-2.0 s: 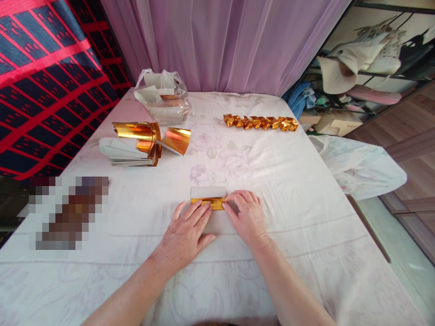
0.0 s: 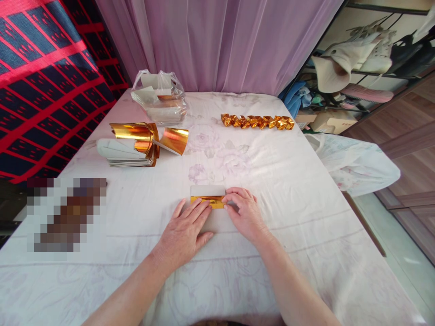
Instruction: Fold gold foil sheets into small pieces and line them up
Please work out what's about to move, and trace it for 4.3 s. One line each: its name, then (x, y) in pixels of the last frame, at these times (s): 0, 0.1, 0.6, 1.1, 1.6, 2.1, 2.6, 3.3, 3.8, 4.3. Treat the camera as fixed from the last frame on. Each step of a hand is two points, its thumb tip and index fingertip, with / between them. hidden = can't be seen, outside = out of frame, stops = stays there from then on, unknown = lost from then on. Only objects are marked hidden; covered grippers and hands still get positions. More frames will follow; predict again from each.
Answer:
left hand: (213, 232)/(212, 209) (213, 232)/(212, 208) (212, 230)/(214, 208) (204, 232)/(206, 210) (190, 227)/(194, 211) (190, 221)/(194, 205) (192, 224)/(196, 209) (196, 220)/(202, 213) stops
right hand: (229, 204)/(223, 202) (233, 204)/(224, 201) (219, 201)/(212, 203) (219, 201)/(213, 204) (220, 201)/(214, 203) (217, 207)/(213, 202) (224, 199)/(216, 199) (215, 208)/(210, 204) (214, 210)/(201, 208) (209, 213)/(204, 214)

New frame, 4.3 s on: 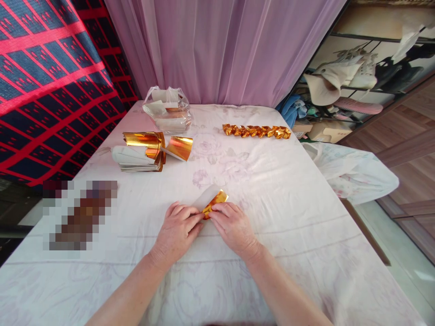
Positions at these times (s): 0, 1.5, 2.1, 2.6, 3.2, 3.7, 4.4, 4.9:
right hand: (212, 216)/(207, 218) (212, 211)/(215, 216) (212, 209)/(215, 214) (213, 208)/(215, 213) (213, 208)/(215, 213) (213, 208)/(215, 212) (218, 209)/(218, 213) (218, 210)/(218, 212)

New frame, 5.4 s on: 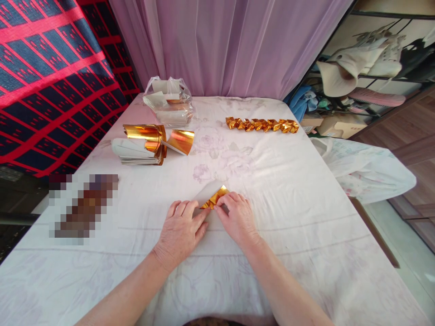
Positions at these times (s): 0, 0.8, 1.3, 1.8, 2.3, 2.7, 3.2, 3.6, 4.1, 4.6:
small gold foil sheet: (211, 196) (211, 195) (212, 197) (208, 197) (210, 198) (208, 199) stops
left hand: (203, 220)/(208, 209) (208, 223)/(209, 207) (213, 225)/(212, 208) (201, 209)/(203, 202) (200, 202)/(200, 200) (199, 201)/(199, 201) (200, 201)/(200, 200) (204, 202)/(200, 201) (201, 208)/(201, 203) (201, 206)/(202, 203)
right hand: (217, 205)/(217, 207) (217, 205)/(218, 207) (230, 201)/(225, 196) (230, 205)/(223, 197) (225, 204)/(215, 198) (220, 206)/(212, 207) (218, 208)/(206, 203) (218, 208)/(212, 210) (216, 212)/(214, 212) (215, 205)/(215, 207)

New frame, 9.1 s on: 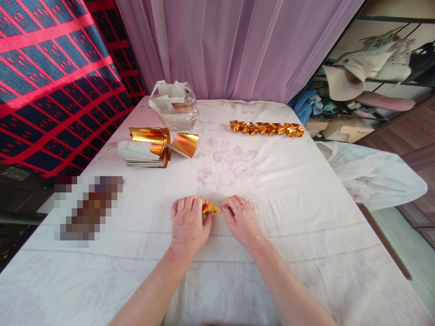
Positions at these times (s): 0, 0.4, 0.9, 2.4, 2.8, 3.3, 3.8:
right hand: (225, 207)/(221, 208) (226, 206)/(221, 208) (219, 216)/(212, 210) (216, 214)/(215, 210) (217, 217)/(214, 211) (220, 217)/(214, 212) (221, 216)/(214, 213)

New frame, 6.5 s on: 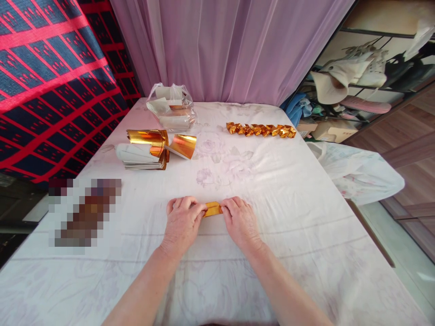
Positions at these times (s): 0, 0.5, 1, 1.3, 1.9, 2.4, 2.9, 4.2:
left hand: (201, 210)/(206, 210) (204, 212)/(206, 210) (196, 212)/(204, 209) (192, 211)/(202, 210) (201, 211)/(202, 206) (198, 214)/(204, 213) (193, 206)/(202, 207) (206, 215)/(210, 207)
right hand: (225, 206)/(221, 207) (216, 210)/(220, 207) (228, 208)/(223, 209) (228, 207)/(221, 208) (228, 209)/(222, 204) (233, 206)/(226, 203) (231, 208)/(225, 202) (223, 221)/(214, 223)

